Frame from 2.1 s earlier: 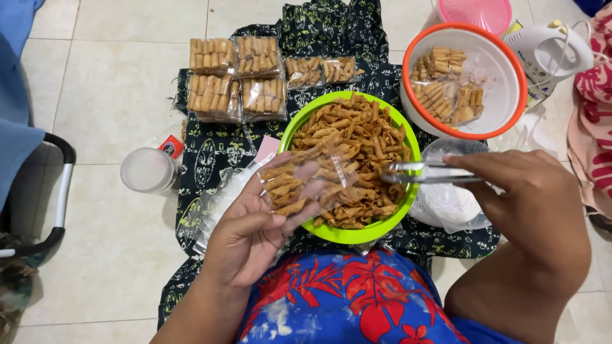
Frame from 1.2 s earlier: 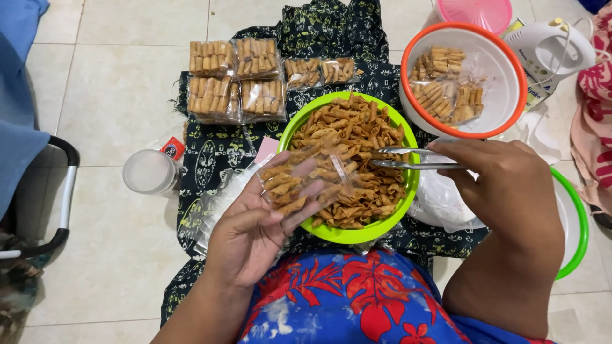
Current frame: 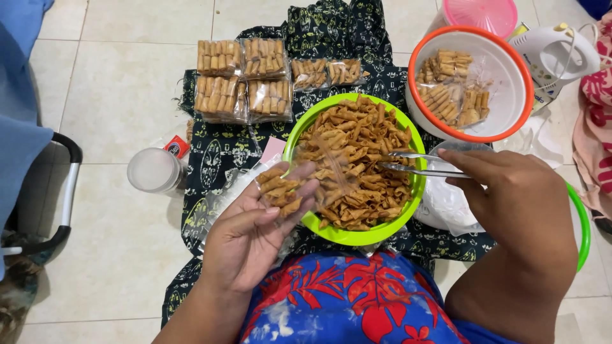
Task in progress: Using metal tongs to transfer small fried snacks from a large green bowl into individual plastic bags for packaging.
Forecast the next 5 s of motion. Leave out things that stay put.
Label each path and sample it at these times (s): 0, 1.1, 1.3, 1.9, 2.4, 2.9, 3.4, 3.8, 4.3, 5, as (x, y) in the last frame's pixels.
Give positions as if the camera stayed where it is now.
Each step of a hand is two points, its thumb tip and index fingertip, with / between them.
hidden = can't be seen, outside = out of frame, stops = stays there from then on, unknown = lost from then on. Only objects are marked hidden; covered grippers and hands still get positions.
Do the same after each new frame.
metal tongs: (430, 165) (467, 176) (461, 176) (422, 197) (413, 199) (427, 192) (425, 191) (415, 195) (411, 182) (448, 158)
clear plastic bag of fried snacks: (302, 182) (320, 191) (333, 196) (343, 198) (352, 200) (355, 198) (356, 195) (360, 197) (362, 201) (295, 183)
small fried snack roll: hidden (403, 174) (396, 181) (365, 219) (359, 222) (360, 221) (356, 218) (351, 223) hidden hidden
left hand: (273, 217)/(286, 165) (290, 228)/(303, 163) (303, 241)/(317, 171) (317, 234)/(331, 171) (325, 235)/(341, 174) (323, 232)/(336, 164) (330, 221)/(340, 161) (332, 223)/(346, 163) (342, 217)/(351, 169) (258, 185)/(278, 161)
right hand: (464, 184)/(446, 151) (522, 197)/(502, 160) (517, 180)/(503, 154) (472, 181)/(446, 170) (462, 178)/(433, 170) (490, 175)/(447, 164) (491, 178)/(448, 161) (477, 186)/(435, 168) (466, 191)/(437, 159) (465, 192)/(465, 140)

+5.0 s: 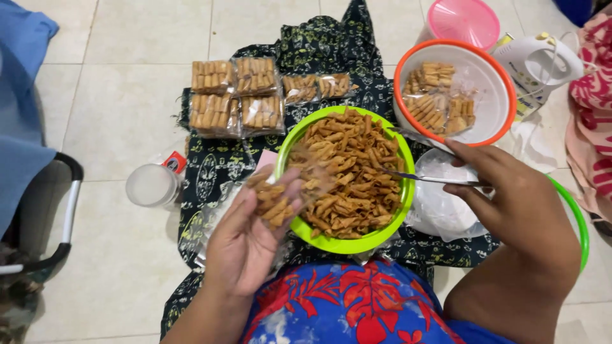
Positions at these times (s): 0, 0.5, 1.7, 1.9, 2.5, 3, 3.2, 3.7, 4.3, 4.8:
metal tongs: (435, 162) (411, 152) (450, 146) (433, 159) (403, 162) (413, 166) (445, 161) (425, 190) (386, 192) (391, 192)
clear plastic bag of fried snacks: (287, 191) (337, 207) (297, 190) (298, 192) (320, 196) (330, 202) (332, 200) (341, 208) stops
small fried snack roll: hidden hidden hidden hidden hidden hidden (393, 149) (361, 189) (327, 191) hidden
left hand: (251, 194)/(270, 170) (301, 205)/(327, 170) (256, 202)/(279, 168) (260, 203)/(284, 171) (286, 207)/(303, 177) (286, 211)/(308, 185) (288, 206)/(316, 180) (295, 205)/(329, 181) (303, 201)/(336, 176) (302, 201)/(334, 177)
right hand: (453, 195)/(450, 144) (420, 208)/(397, 155) (465, 171)/(478, 145) (451, 180)/(455, 154) (422, 179)/(418, 152) (435, 186)/(431, 159) (480, 181)/(480, 150) (464, 207)/(452, 178) (426, 196)/(420, 174) (433, 202)/(425, 174)

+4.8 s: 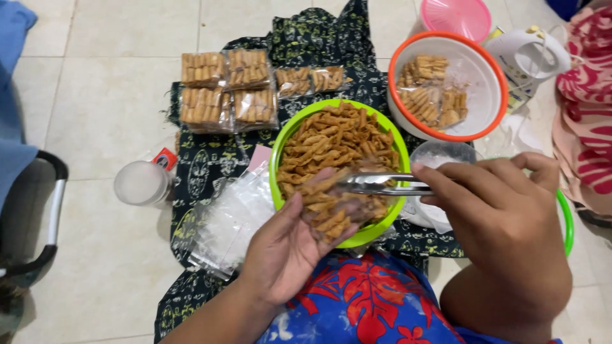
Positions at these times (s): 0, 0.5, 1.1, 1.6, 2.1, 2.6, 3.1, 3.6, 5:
metal tongs: (387, 184) (428, 156) (395, 148) (387, 144) (401, 150) (449, 156) (462, 168) (412, 182) (438, 125)
clear plastic bag of fried snacks: (339, 204) (283, 172) (278, 170) (281, 172) (282, 172) (298, 178) (326, 184) (329, 186) (270, 173)
small fried snack roll: hidden hidden hidden hidden (358, 141) (385, 143) (393, 155) (349, 177) hidden
left hand: (298, 195)/(331, 170) (232, 178)/(267, 148) (223, 179)/(265, 148) (227, 180)/(269, 149) (230, 180)/(273, 152) (253, 183)/(288, 157) (289, 197)/(310, 176) (297, 195)/(322, 171) (230, 183)/(257, 147)
right hand: (429, 193)/(421, 165) (453, 174)/(454, 146) (424, 161)/(419, 135) (417, 156)/(410, 132) (432, 163)/(426, 139) (477, 177)/(480, 143) (495, 189)/(504, 155) (449, 201)/(447, 167) (462, 141)/(460, 110)

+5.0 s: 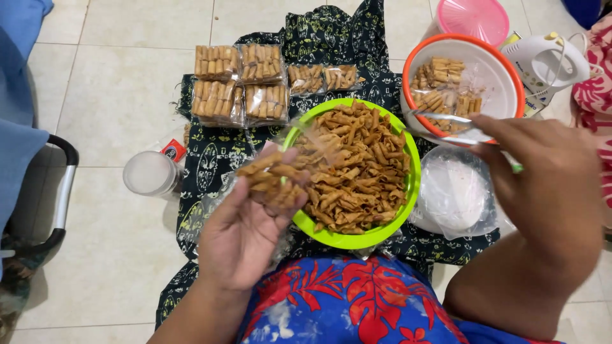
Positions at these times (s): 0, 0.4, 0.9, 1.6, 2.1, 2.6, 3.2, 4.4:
metal tongs: (457, 131) (422, 136) (420, 142) (447, 167) (397, 178) (403, 183) (412, 165) (422, 137)
clear plastic bag of fried snacks: (285, 172) (293, 178) (310, 177) (334, 183) (344, 188) (340, 187) (289, 169) (308, 174)
small fried snack roll: hidden hidden hidden (384, 154) (337, 172) (337, 173) hidden hidden
left hand: (245, 180)/(273, 145) (253, 186)/(285, 156) (268, 191)/(297, 160) (293, 192)/(323, 162) (303, 192)/(335, 162) (302, 191)/(335, 161) (245, 180)/(276, 145) (266, 191)/(292, 161)
right hand: (481, 148)/(482, 117) (449, 150)/(441, 128) (452, 156)/(442, 133) (486, 198)/(486, 155) (434, 208)/(429, 167) (444, 208)/(437, 172) (443, 186)/(438, 155) (461, 155)/(450, 123)

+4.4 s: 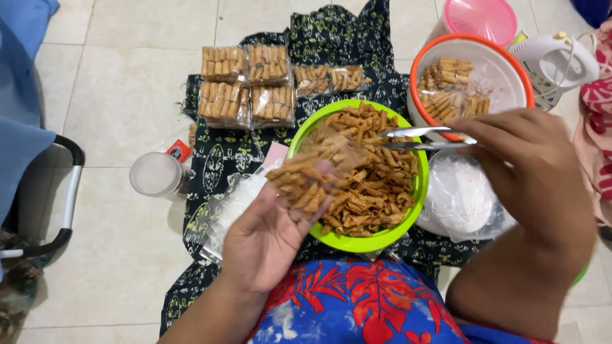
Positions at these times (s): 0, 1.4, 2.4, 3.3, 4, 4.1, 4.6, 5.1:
metal tongs: (428, 139) (447, 225) (421, 164) (390, 161) (440, 153) (452, 150) (417, 174) (397, 183)
clear plastic bag of fried snacks: (314, 175) (367, 229) (298, 169) (294, 171) (308, 174) (311, 174) (330, 184) (351, 200)
small fried snack roll: hidden hidden hidden hidden (382, 150) (391, 141) (353, 169) (340, 186)
left hand: (272, 192)/(298, 162) (337, 224)/(370, 189) (275, 200)/(288, 150) (275, 201)/(288, 156) (289, 204)/(300, 162) (293, 203)/(305, 163) (306, 201)/(326, 178) (319, 206)/(349, 192)
right hand: (468, 157)/(457, 124) (477, 224)/(462, 204) (456, 184)/(446, 152) (432, 164)/(411, 143) (483, 170)/(474, 137) (500, 172)/(496, 133) (465, 192)/(458, 158) (447, 200)/(434, 160)

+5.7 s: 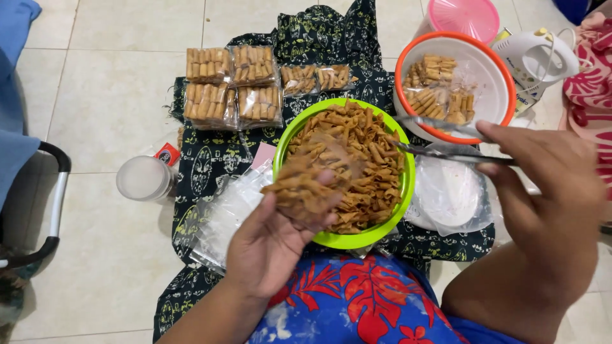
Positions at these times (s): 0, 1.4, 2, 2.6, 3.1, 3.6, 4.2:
metal tongs: (454, 141) (411, 153) stops
clear plastic bag of fried snacks: (311, 182) (336, 185) (355, 207) (363, 209) (368, 210) (367, 203) (364, 204)
left hand: (274, 195)/(303, 159) (307, 203)/(331, 165) (328, 239)/(342, 193) (333, 221)/(359, 207) (332, 217)/(351, 190) (339, 215)/(347, 196) (335, 217)/(322, 196)
right hand: (480, 171)/(486, 125) (411, 227)/(428, 176) (399, 229)/(396, 218) (403, 223)/(411, 190) (401, 217)/(411, 211) (400, 216)/(410, 207) (399, 218)/(407, 211)

